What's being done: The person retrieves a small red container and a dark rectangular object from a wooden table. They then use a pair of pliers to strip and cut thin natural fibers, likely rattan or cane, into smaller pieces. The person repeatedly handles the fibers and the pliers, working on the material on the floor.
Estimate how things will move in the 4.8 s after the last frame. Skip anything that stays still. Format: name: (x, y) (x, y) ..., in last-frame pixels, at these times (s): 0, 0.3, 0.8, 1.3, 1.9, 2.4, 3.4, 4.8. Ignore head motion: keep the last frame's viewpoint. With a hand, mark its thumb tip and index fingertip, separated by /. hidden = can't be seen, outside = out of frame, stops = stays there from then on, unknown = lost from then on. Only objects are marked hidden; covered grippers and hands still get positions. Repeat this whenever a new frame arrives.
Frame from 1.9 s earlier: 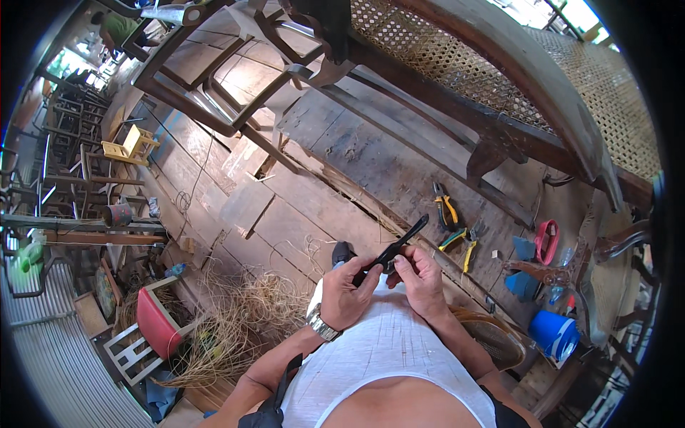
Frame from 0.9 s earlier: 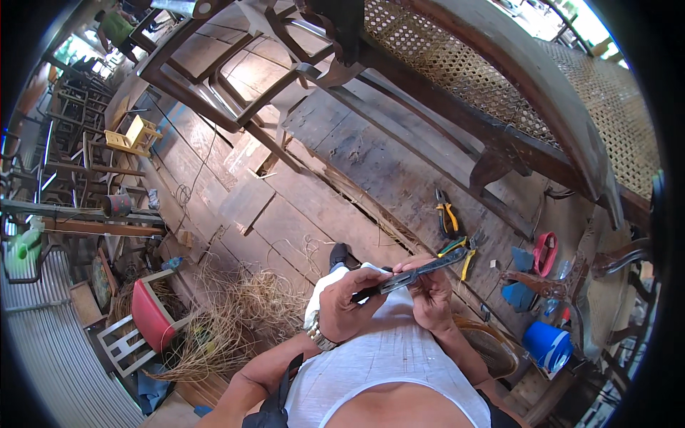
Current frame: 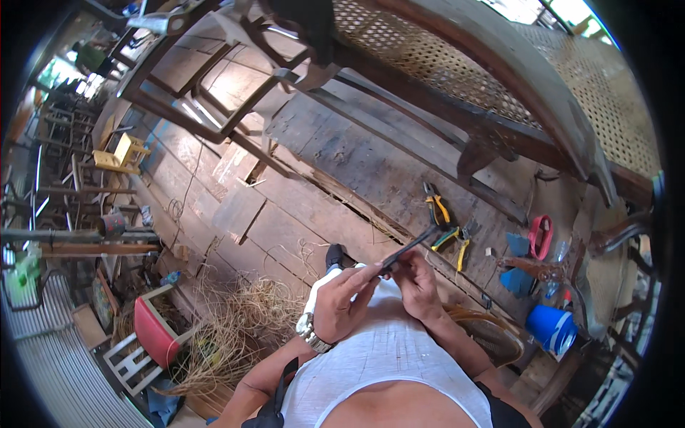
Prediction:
black metal spokeshave: (390, 262) (372, 264) (360, 254) (363, 253) (363, 257) (367, 267) (359, 256) (354, 245)
yellow and black combination pliers: (436, 204) (436, 204) (436, 204) (436, 204) (436, 204) (436, 204) (432, 199) (379, 254)
left hand: (373, 283)/(377, 266) (363, 282)/(362, 265) (352, 270)/(352, 259) (357, 265)/(357, 262) (359, 268)/(363, 268) (362, 279)/(367, 280) (356, 267)/(360, 263) (349, 255)/(353, 250)
right hand: (391, 268)/(392, 259) (379, 270)/(378, 261) (369, 259)/(366, 255) (374, 262)/(379, 253) (371, 268)/(372, 264) (369, 275)/(378, 271) (430, 214)/(443, 204) (386, 274)/(396, 265)

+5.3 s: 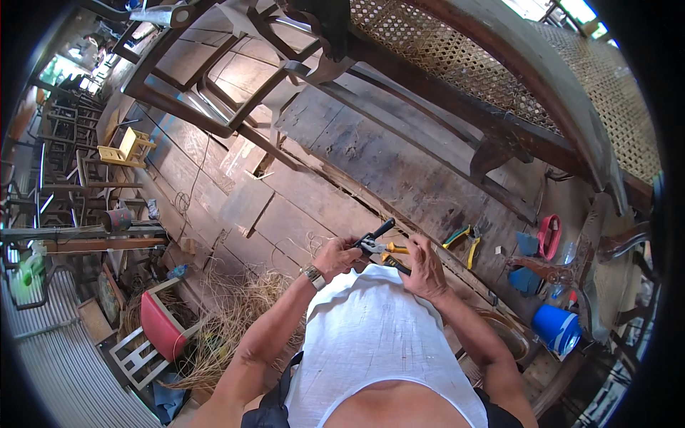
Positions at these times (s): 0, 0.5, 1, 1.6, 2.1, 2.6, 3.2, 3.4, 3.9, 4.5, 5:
black metal spokeshave: (366, 243) (365, 237) (309, 224) (332, 268) (339, 318) (293, 355) (281, 380) (281, 388) (298, 418) outside outside
yellow and black combination pliers: (386, 251) (385, 247) (404, 226) (440, 193) stops
small square metal blade: (499, 249) (499, 249) (499, 249) (484, 248) (473, 247) (307, 356) (291, 391) (295, 401) outside outside outside
left hand: (361, 253)/(365, 246) (364, 244)/(367, 237) (311, 231)/(308, 225) (334, 275)/(332, 270) (344, 325)/(340, 318) (293, 361)/(293, 355) (280, 385)/(282, 379) (280, 393)/(279, 386) (308, 427)/(306, 418) outside outside
right hand: (397, 267)/(408, 248) (405, 257)/(406, 250) (398, 231)/(397, 232) (484, 247)/(493, 240) (474, 245)/(473, 239) (312, 347)/(314, 344) (300, 385)/(295, 378) (303, 394)/(299, 386) (315, 426)/(312, 421) outside outside

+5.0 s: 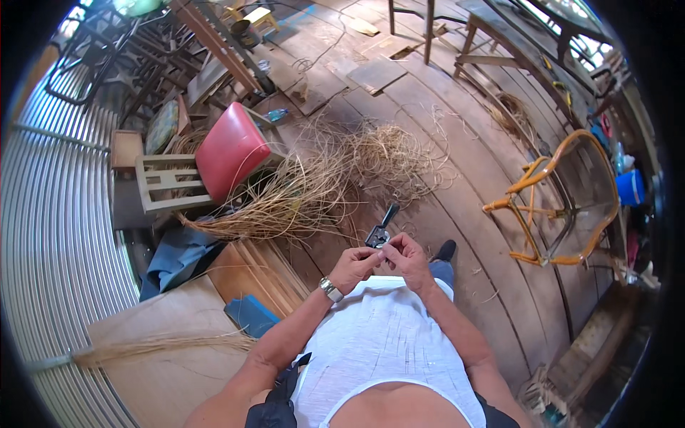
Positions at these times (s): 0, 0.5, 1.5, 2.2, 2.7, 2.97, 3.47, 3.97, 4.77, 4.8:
black metal spokeshave: (377, 235) (394, 227) (377, 243) (369, 229) (375, 233) (368, 235) (362, 235) (355, 240) (352, 252) (352, 250)
small square metal blade: (382, 251) (398, 238) hidden (384, 252) (390, 249) (379, 247) (371, 255) (357, 252) (372, 258) (373, 257)
left hand: (380, 253)/(383, 260) (396, 242)/(400, 251) (383, 244)/(385, 250) (371, 232)/(377, 245) (385, 247)/(384, 254) (373, 241)/(372, 249) (368, 252)/(368, 258) (355, 256)/(354, 245) (351, 264)/(348, 247) (352, 263)/(348, 244)
right hand: (386, 247)/(387, 247) (402, 237)/(407, 236) (387, 251)/(387, 246) (387, 248)/(387, 240) (397, 241)/(396, 240) (390, 247)/(383, 241) (379, 254)/(376, 248) (371, 247)/(371, 249) (379, 254)/(371, 248) (381, 254)/(373, 248)

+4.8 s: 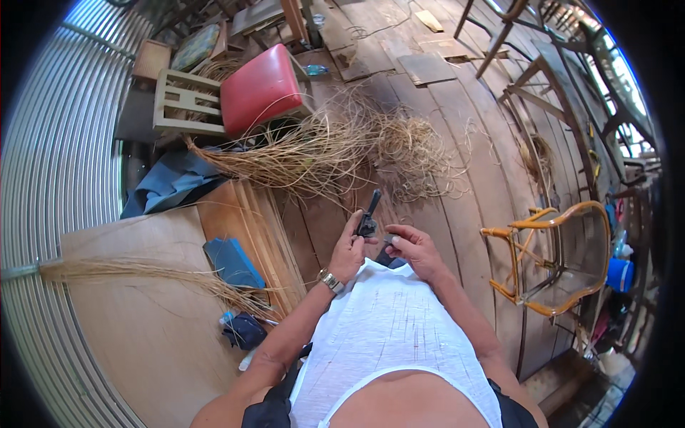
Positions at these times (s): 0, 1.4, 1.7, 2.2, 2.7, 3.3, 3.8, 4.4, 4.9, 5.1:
black metal spokeshave: (366, 225) (378, 220) (381, 221) (381, 221) (388, 227) (386, 225) (393, 219) (391, 223) (332, 216) (323, 212)
small square metal blade: (390, 240) (389, 237) (389, 241) (389, 239) (391, 241) (411, 234) (422, 221) (400, 234) (356, 226) (343, 232)
left hand: (362, 237)/(363, 218) (386, 235)/(384, 237) (387, 238)/(385, 239) (386, 235)/(387, 237) (386, 244)/(389, 238) (380, 240)/(375, 217) (395, 240)/(393, 223) (404, 246)/(397, 228) (348, 228)/(343, 224) (337, 221)/(336, 219)
right hand: (395, 239)/(388, 230) (395, 242)/(395, 242) (395, 244)/(395, 241) (395, 240)/(393, 240) (395, 242)/(395, 240) (416, 235)/(416, 234) (427, 222)/(427, 221) (404, 237)/(406, 229) (359, 223)/(361, 221) (335, 243)/(338, 239)

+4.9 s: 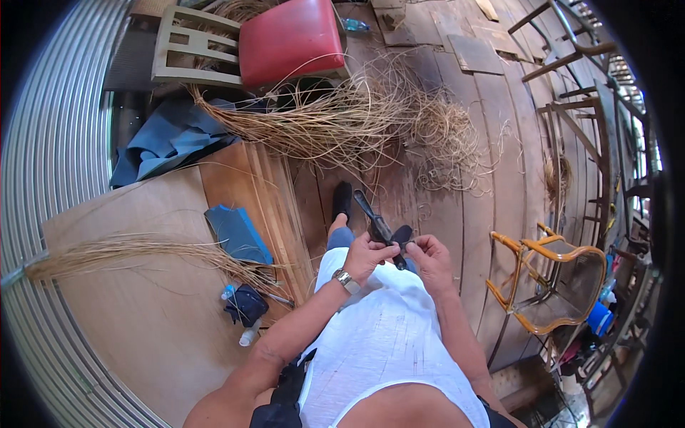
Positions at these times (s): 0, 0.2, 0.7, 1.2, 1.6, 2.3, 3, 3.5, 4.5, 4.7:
black metal spokeshave: (380, 229) (369, 221) (363, 215) (370, 224) (379, 229) (376, 231) (385, 235) (375, 236) (375, 229) (378, 229)
small square metal blade: (406, 247) (394, 257) hidden hidden hidden (413, 246) (402, 255) (401, 259) (403, 233) (399, 227)
left hand: (397, 248)/(389, 240) (386, 238)/(382, 231) (370, 224)/(362, 206) (384, 226)/(372, 216) (386, 227)/(380, 221) (382, 225)/(374, 218) (385, 232)/(387, 224) (373, 225)/(376, 218) (378, 212)/(376, 217) (390, 215)/(386, 216)
right hand: (410, 246)/(411, 242) (383, 265)/(385, 260) (380, 257)/(383, 256) (384, 270)/(389, 269) (394, 277)/(397, 274) (412, 249)/(417, 238) (416, 242)/(413, 240) (414, 244)/(410, 242) (410, 235)/(408, 221) (406, 228)/(405, 215)

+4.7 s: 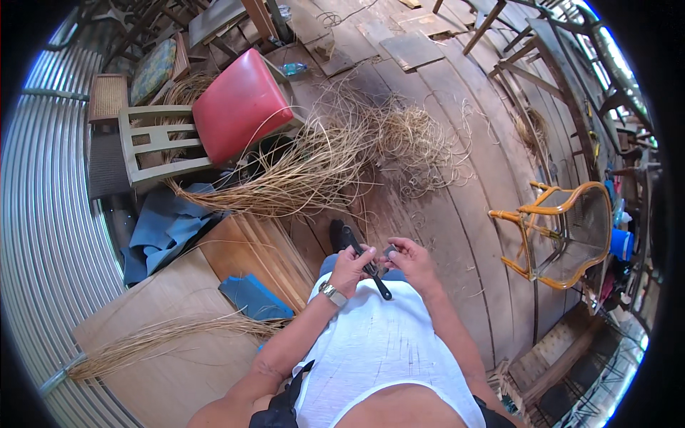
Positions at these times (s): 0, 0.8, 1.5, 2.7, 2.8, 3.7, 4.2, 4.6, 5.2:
black metal spokeshave: (367, 263) (362, 264) (402, 250) (514, 106) (515, 103) (542, 139) (541, 136) (555, 132) (552, 108)
small square metal blade: (390, 251) (380, 260) (426, 262) (580, 180) (590, 170) (599, 160) (599, 160) (599, 160) hidden
shiny rectangular metal blade: hidden hidden hidden hidden hidden hidden hidden (596, 156) (562, 118)
left hand: (373, 248)/(371, 249) (374, 262)/(370, 253) (413, 236)/(409, 239) (517, 96)/(516, 101) (516, 93)/(516, 98) (536, 126)/(538, 132) (536, 125)/(537, 130) (553, 123)/(553, 126) (562, 114)/(557, 113)
right hand: (392, 253)/(389, 241) (387, 263)/(383, 251) (430, 258)/(429, 263) (583, 177)/(580, 180) (592, 168)/(590, 170) (603, 163)/(607, 167) (604, 169)/(604, 170) (598, 158)/(597, 158) (565, 119)/(561, 115)

